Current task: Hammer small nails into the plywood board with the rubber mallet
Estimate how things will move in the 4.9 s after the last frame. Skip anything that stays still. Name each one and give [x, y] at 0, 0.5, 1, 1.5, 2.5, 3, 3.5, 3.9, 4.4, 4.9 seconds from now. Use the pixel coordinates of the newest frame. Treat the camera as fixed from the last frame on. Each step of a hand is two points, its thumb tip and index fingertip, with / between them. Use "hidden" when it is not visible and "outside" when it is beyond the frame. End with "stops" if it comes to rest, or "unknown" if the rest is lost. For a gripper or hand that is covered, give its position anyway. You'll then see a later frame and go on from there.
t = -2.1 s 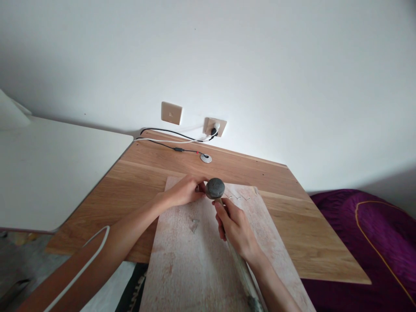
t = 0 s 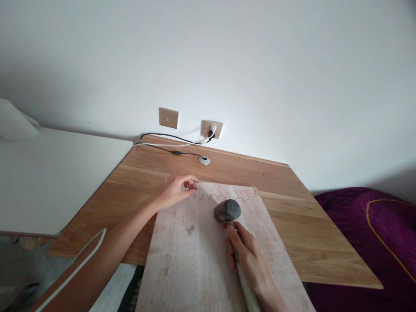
rubber mallet with pale handle: [228, 211] [228, 211] [229, 211] [228, 211] [227, 212] [220, 208] [204, 187] [201, 189] stops
small nail: [196, 185] [199, 187] [200, 189] [200, 190] [199, 193] [198, 191] [195, 192] hidden hidden hidden
left hand: [193, 189]/[199, 184] [194, 193]/[201, 189] [195, 194]/[201, 192] [195, 195]/[202, 194] [196, 196]/[199, 199] [195, 196]/[201, 194] [193, 196]/[199, 194] [192, 196]/[203, 185] stops
right hand: [227, 223]/[226, 239] [228, 223]/[228, 240] [227, 223]/[227, 240] [228, 224]/[228, 242] [225, 224]/[227, 239] [220, 220]/[226, 236] [202, 199]/[207, 211] [200, 200]/[204, 214] stops

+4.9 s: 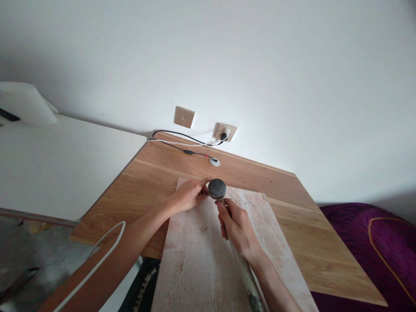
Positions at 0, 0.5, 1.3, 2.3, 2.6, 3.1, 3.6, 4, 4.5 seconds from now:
rubber mallet with pale handle: [216, 189] [217, 191] [220, 187] [222, 188] [216, 189] [229, 196] [239, 214] stops
small nail: [203, 230] [203, 230] [203, 230] [203, 230] [203, 230] [203, 230] [203, 230] [201, 209] [199, 190]
left hand: [204, 194]/[216, 184] [203, 194]/[217, 185] [207, 197]/[217, 189] [205, 195]/[217, 177] [210, 205]/[217, 176] [210, 206]/[216, 175] [205, 215]/[215, 217] [207, 233]/[209, 237] [199, 190]/[202, 190]
right hand: [217, 202]/[220, 216] [216, 202]/[216, 214] [218, 196]/[215, 205] [223, 197]/[218, 205] [216, 199]/[216, 212] [229, 208]/[224, 215] [240, 225]/[234, 237] [240, 225]/[237, 240] [240, 225]/[237, 239]

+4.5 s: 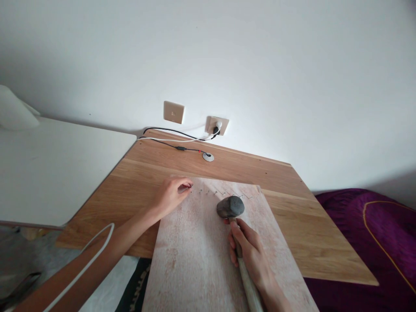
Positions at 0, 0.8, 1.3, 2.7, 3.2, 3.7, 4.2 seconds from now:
rubber mallet with pale handle: [230, 207] [231, 208] [232, 207] [204, 183] [203, 184] [205, 184] [260, 205]
right hand: [230, 220]/[229, 234] [231, 221]/[229, 235] [230, 223]/[231, 231] [206, 195]/[207, 200] [204, 197]/[206, 202] [207, 197]/[208, 202] [256, 217]/[259, 218]

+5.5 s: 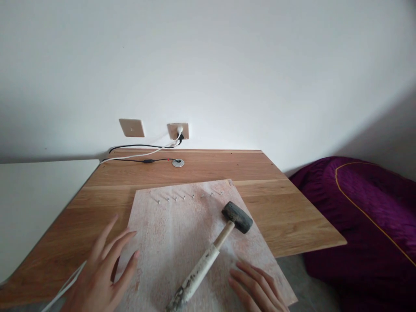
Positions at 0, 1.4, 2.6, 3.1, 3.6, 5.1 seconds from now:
plywood board: [195, 247] [277, 211] hidden hidden [265, 206] [178, 254]
left hand: [133, 254]/[135, 236] [209, 193]/[211, 187] [197, 172]/[207, 179] [193, 174]/[214, 188] [195, 177]/[213, 192] [114, 232]/[116, 225]
right hand: outside/[229, 282] [284, 245]/[279, 241] unknown

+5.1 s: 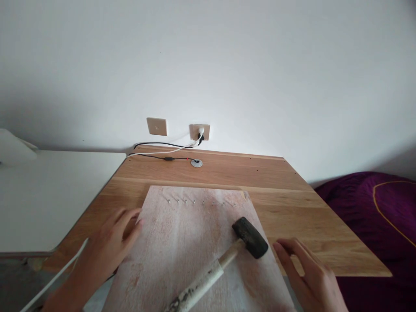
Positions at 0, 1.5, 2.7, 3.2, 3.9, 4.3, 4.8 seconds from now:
left hand: [141, 221]/[141, 215] [186, 215]/[183, 216] [189, 210]/[184, 206] [184, 201]/[184, 204] [191, 202]/[196, 203] [199, 199]/[194, 201] [180, 231]/[181, 223]
right hand: [277, 246]/[271, 247] [213, 209]/[220, 216] [227, 202]/[224, 206] [212, 200]/[218, 204] [207, 218]/[204, 215] [204, 200]/[208, 205] [204, 200]/[205, 204]

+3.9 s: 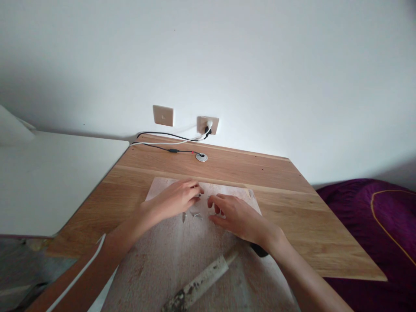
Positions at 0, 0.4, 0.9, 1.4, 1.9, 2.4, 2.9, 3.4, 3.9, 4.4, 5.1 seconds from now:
plywood board: [200, 246] [200, 246] [200, 246] [200, 246] [200, 246] [201, 251] [160, 244] [138, 241] [137, 240] [154, 238] [211, 252]
left hand: [196, 197]/[201, 198] [204, 194]/[200, 196] [185, 225]/[187, 217] [169, 228]/[176, 219] [152, 262]/[167, 255] [145, 259]/[152, 238] [109, 234]/[110, 218] [89, 216]/[88, 206] [71, 220]/[73, 211] [83, 217]/[87, 213] [147, 232]/[149, 228]
right hand: [213, 214]/[209, 211] [209, 196]/[213, 201] [210, 195]/[210, 200] [209, 206]/[204, 201] [277, 238]/[271, 239] [279, 256]/[280, 238] [233, 255]/[230, 241] [213, 248]/[209, 236] [213, 249]/[210, 238] [222, 252]/[217, 243] unknown

